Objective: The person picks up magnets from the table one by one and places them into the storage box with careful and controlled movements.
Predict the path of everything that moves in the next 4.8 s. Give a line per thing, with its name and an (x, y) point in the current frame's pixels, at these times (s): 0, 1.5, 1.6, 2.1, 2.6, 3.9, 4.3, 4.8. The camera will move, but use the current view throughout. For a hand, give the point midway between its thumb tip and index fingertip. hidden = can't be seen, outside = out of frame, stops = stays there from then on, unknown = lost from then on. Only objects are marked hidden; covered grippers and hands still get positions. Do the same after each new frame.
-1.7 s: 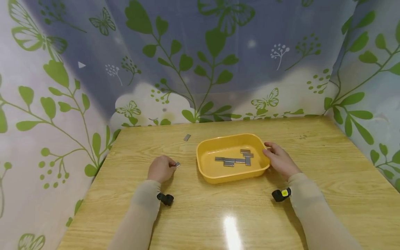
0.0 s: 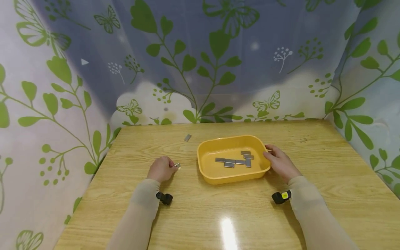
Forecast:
small rectangular silver magnet: (176, 166) (179, 168) (179, 168) (179, 169) (181, 171) (212, 152) hidden hidden
left hand: (177, 166) (181, 167) (181, 167) (182, 168) (182, 172) (209, 153) stops

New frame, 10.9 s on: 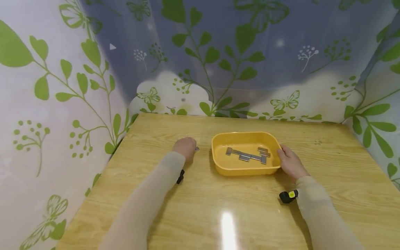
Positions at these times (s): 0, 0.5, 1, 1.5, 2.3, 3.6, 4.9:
small rectangular silver magnet: (197, 148) (206, 171) (240, 194) (249, 193) (246, 192) stops
left hand: (195, 150) (204, 170) (233, 187) (242, 188) (232, 156) (215, 150) (215, 151)
right hand: (275, 145) (275, 145) (275, 145) (276, 145) (277, 147) (258, 174) (242, 193)

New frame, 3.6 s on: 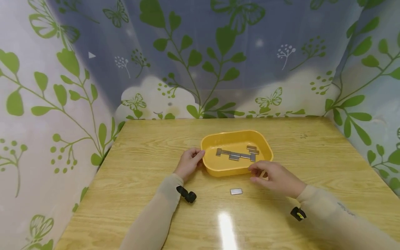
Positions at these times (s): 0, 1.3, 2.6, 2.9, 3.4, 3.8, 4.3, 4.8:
small rectangular silver magnet: (236, 191) (236, 194) (231, 166) (227, 156) (216, 156) (216, 158) (215, 161) (214, 163)
right hand: (247, 173) (233, 192) (228, 165) (224, 155) (215, 156) stops

